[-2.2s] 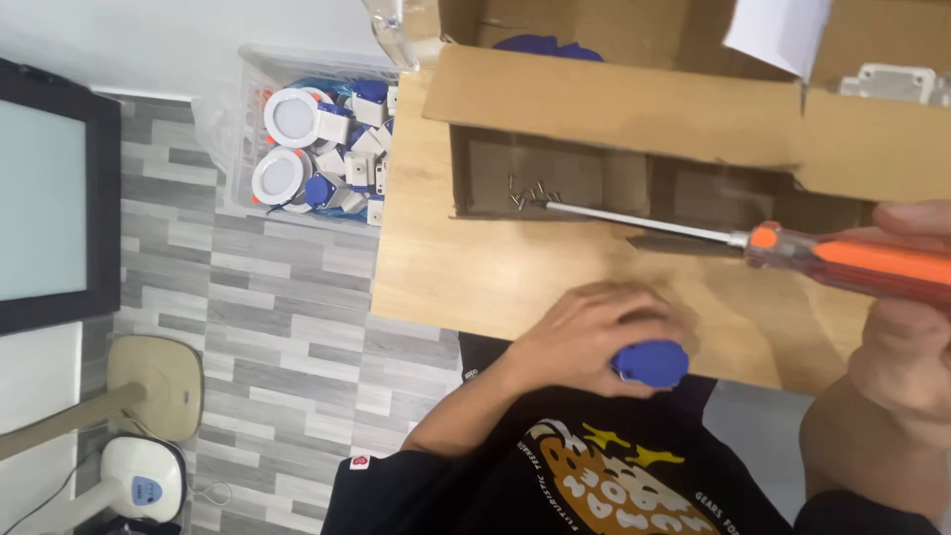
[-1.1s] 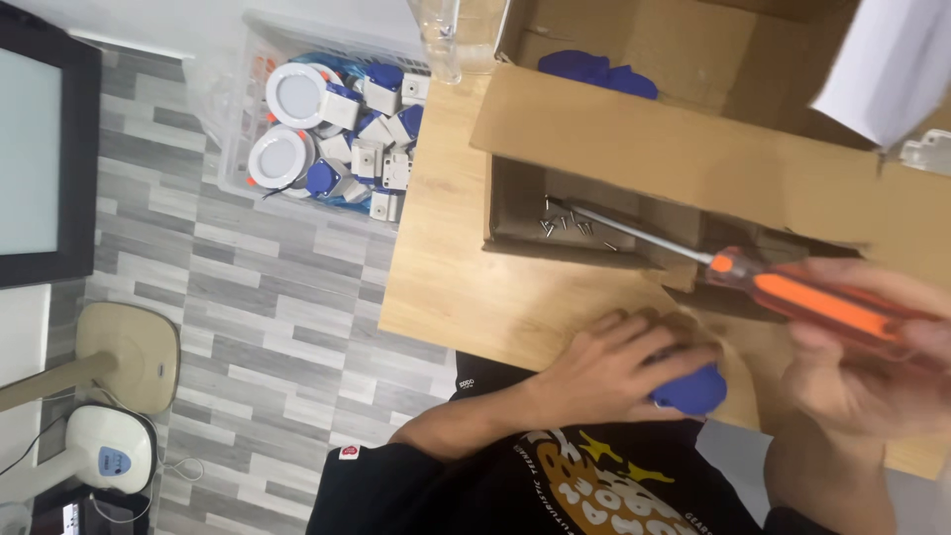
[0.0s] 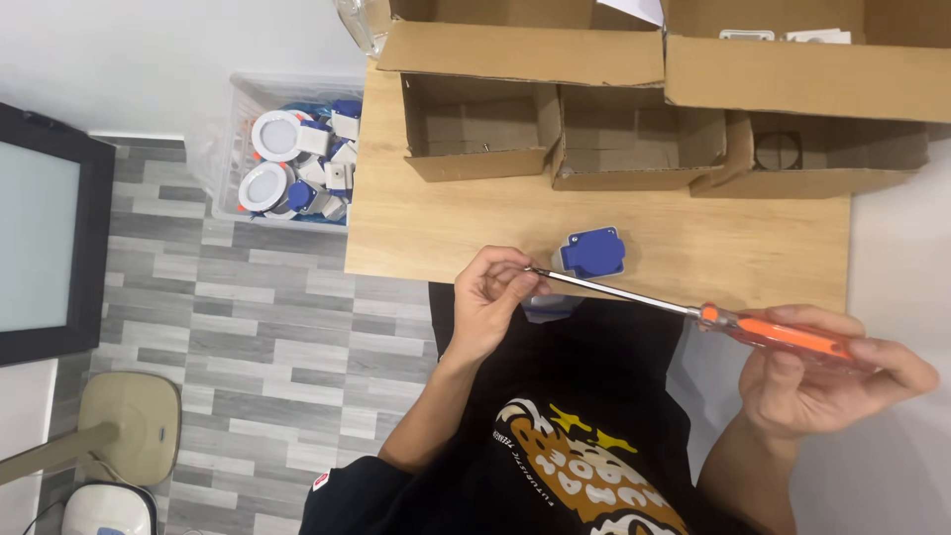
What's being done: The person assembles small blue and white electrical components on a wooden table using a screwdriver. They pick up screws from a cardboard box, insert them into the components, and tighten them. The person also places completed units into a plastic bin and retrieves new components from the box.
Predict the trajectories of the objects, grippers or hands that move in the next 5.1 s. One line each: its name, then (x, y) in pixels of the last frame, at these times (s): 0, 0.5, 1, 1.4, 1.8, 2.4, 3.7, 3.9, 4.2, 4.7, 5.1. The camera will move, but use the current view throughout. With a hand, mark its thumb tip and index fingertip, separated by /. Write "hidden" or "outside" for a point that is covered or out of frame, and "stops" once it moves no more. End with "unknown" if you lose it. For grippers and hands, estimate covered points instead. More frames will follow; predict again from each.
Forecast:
orange-handled screwdriver: (716, 318) (722, 322) (759, 321) (785, 304) (774, 261) (731, 237) (729, 252) (729, 260) (731, 256) (725, 264) (726, 262)
small silver screw: (528, 269) (532, 278) (560, 304) (623, 308) (624, 267) (624, 253) (628, 256) (626, 258) (629, 251) (627, 261) (632, 254)
left hand: (535, 278)/(528, 264) (536, 288)/(531, 278) (559, 313)/(553, 307) (604, 313)/(613, 267) (592, 288)/(620, 251) (604, 290)/(618, 250) stops
right hand: (790, 348)/(858, 350) (802, 357)/(868, 348) (863, 342)/(827, 313) (861, 303)/(826, 260) (828, 263)/(804, 220) (765, 260)/(815, 164) (674, 272)/(760, 242) (660, 272)/(774, 240) (762, 276)/(778, 202) (650, 269)/(758, 244) (761, 289)/(764, 232)

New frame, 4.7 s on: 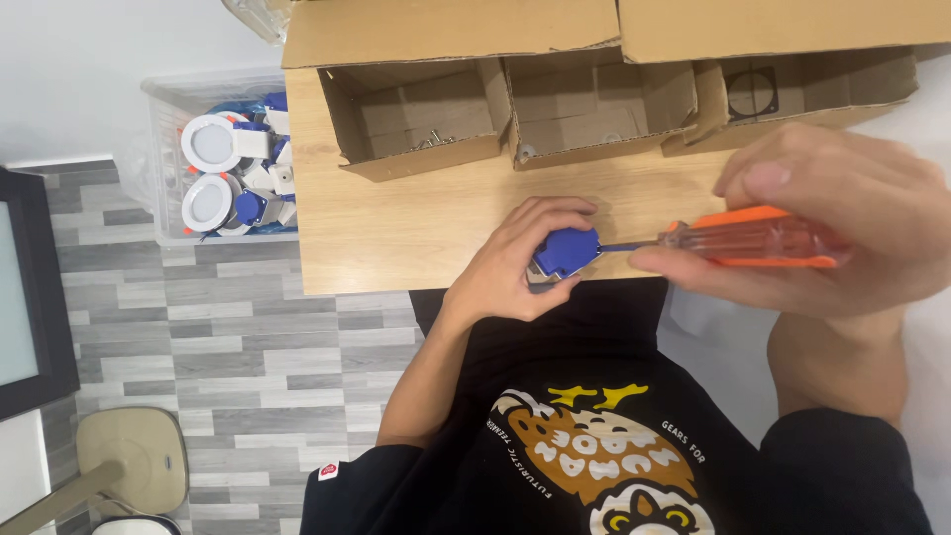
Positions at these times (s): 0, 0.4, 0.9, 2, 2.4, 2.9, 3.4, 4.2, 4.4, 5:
orange-handled screwdriver: (707, 242) (709, 249) (708, 243) (696, 253) (698, 259) (697, 245) (710, 265) (701, 273) (702, 272) (708, 249)
small silver screw: (599, 250) (602, 250) (606, 251) (608, 251) (610, 253) (610, 251) (613, 252) (617, 252) (620, 253) (628, 251)
right hand: (625, 255)/(743, 215) (750, 269)/(753, 221) (653, 266)/(721, 200) (618, 269)/(720, 224) (718, 288)/(731, 210) (624, 283)/(724, 204) (710, 301)/(729, 231) (748, 301)/(710, 232) (695, 299)/(700, 239) (695, 288)/(690, 209)

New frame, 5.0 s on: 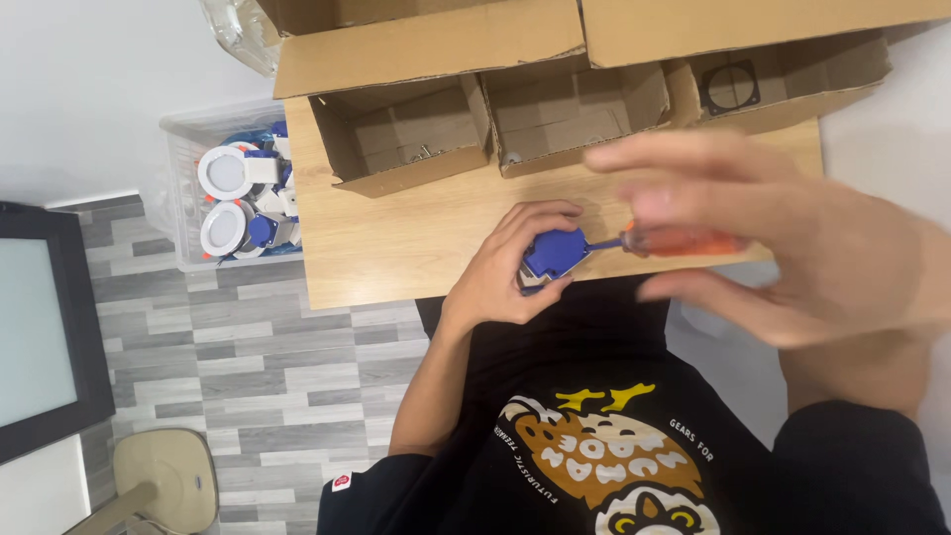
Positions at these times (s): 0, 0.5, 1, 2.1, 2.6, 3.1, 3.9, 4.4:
orange-handled screwdriver: (661, 239) (656, 241) (647, 199) (544, 123) (578, 139) (697, 190) (733, 256) (752, 263)
blue and white socket unit: (554, 254) (553, 252) (553, 249) (551, 247) (546, 248) (511, 253) (547, 258) (547, 258)
small silver screw: (587, 247) (585, 245) (577, 226) hidden hidden hidden hidden hidden
small silver screw: hidden hidden hidden hidden (439, 150) (481, 194) (515, 250) (543, 262)
left hand: (572, 277)/(575, 228) (575, 278)/(573, 227) (581, 282)/(567, 222) (559, 272)/(552, 208) (553, 273)/(545, 208) (488, 272)/(479, 233) (517, 255)/(512, 242) (542, 264)/(540, 255)
right hand: (661, 279)/(631, 202) (646, 297)/(651, 212) (611, 222)/(671, 116) (581, 125)/(595, 103) (632, 121)/(630, 116) (747, 177)/(746, 185) (867, 268)/(803, 257) (882, 294)/(822, 234)

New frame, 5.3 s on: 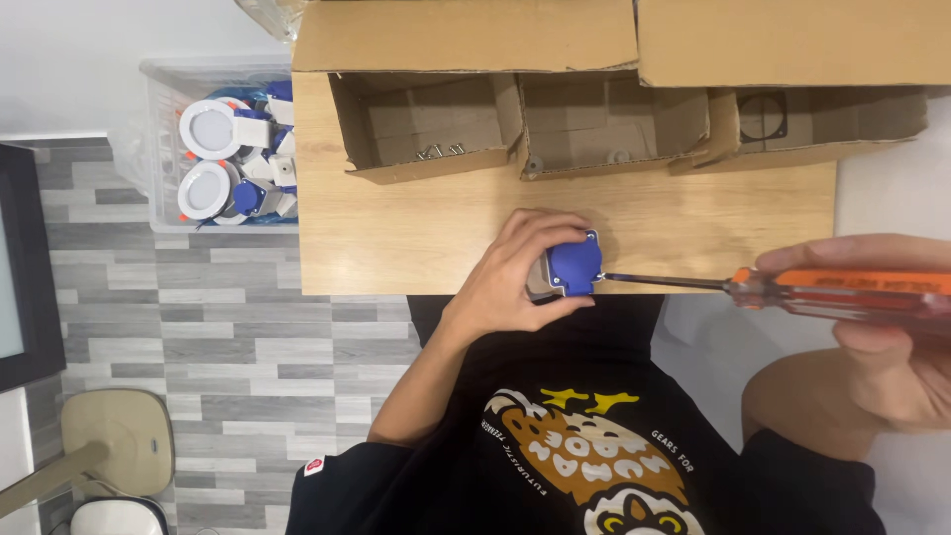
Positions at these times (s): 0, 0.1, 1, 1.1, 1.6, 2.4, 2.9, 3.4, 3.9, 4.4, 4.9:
orange-handled screwdriver: (773, 288) (766, 287) (727, 288) (732, 290) (727, 286) (727, 288) (712, 292) (714, 296) (707, 308) (703, 291) (704, 300)
right hand: (861, 324)/(816, 251) (839, 318)/(803, 243) (681, 289)/(786, 235) (698, 333)/(667, 300) (751, 313)/(791, 262) (778, 316)/(717, 268) (659, 363)/(771, 271) (759, 306)/(729, 291) (771, 318)/(687, 295) (669, 301)/(729, 260) (775, 299)/(698, 281)

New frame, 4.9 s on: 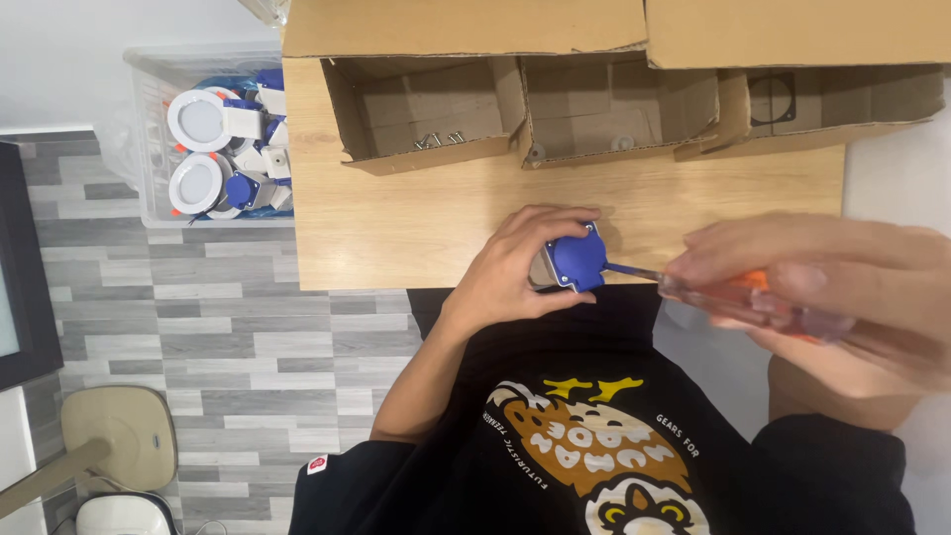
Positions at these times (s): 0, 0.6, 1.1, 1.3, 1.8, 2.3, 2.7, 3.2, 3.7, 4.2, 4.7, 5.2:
orange-handled screwdriver: (710, 294) (713, 278) (823, 266) (813, 220) (699, 232) (699, 214) (703, 212) stops
blue and white socket unit: (572, 259) (572, 259) (573, 259) (572, 260) (572, 259) (575, 258) (573, 254) (585, 229) (589, 236) (578, 230) stops
left hand: (597, 303)/(587, 234) (597, 304)/(587, 236) (596, 303)/(586, 236) (597, 305)/(585, 236) (602, 317)/(577, 210) (607, 296)/(579, 219) (603, 292)/(579, 216) (586, 275)/(583, 206) (594, 292)/(576, 177) (587, 272)/(584, 208) (580, 275)/(562, 184) (589, 278)/(581, 202)
right hand: (785, 292)/(704, 274) (724, 309)/(758, 236) (866, 272)/(828, 223) (774, 230)/(860, 117) (650, 230)/(654, 196) (639, 204)/(644, 183) (632, 204)/(643, 175) (635, 252)/(611, 181) (608, 264)/(612, 193) (617, 266)/(614, 176) (587, 267)/(602, 215) (610, 276)/(614, 172)

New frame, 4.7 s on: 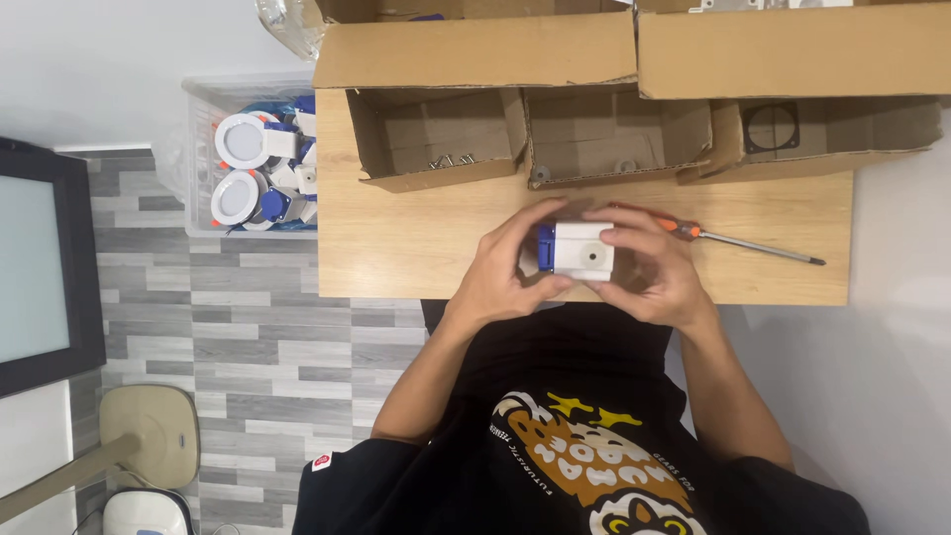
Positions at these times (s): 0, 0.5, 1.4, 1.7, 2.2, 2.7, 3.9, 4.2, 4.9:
left hand: (577, 288)/(563, 202) (585, 291)/(577, 218) (584, 293)/(578, 219) (580, 288)/(581, 233) (581, 295)/(563, 196) (573, 270)/(572, 224) (576, 279)/(581, 233) (572, 278)/(580, 239) (579, 288)/(578, 224)
right hand: (587, 282)/(600, 232) (608, 290)/(615, 193) (598, 292)/(605, 212) (602, 277)/(611, 201) (585, 287)/(603, 237) (623, 284)/(620, 192) (609, 280)/(611, 204) (608, 275)/(611, 202) (596, 291)/(604, 196)

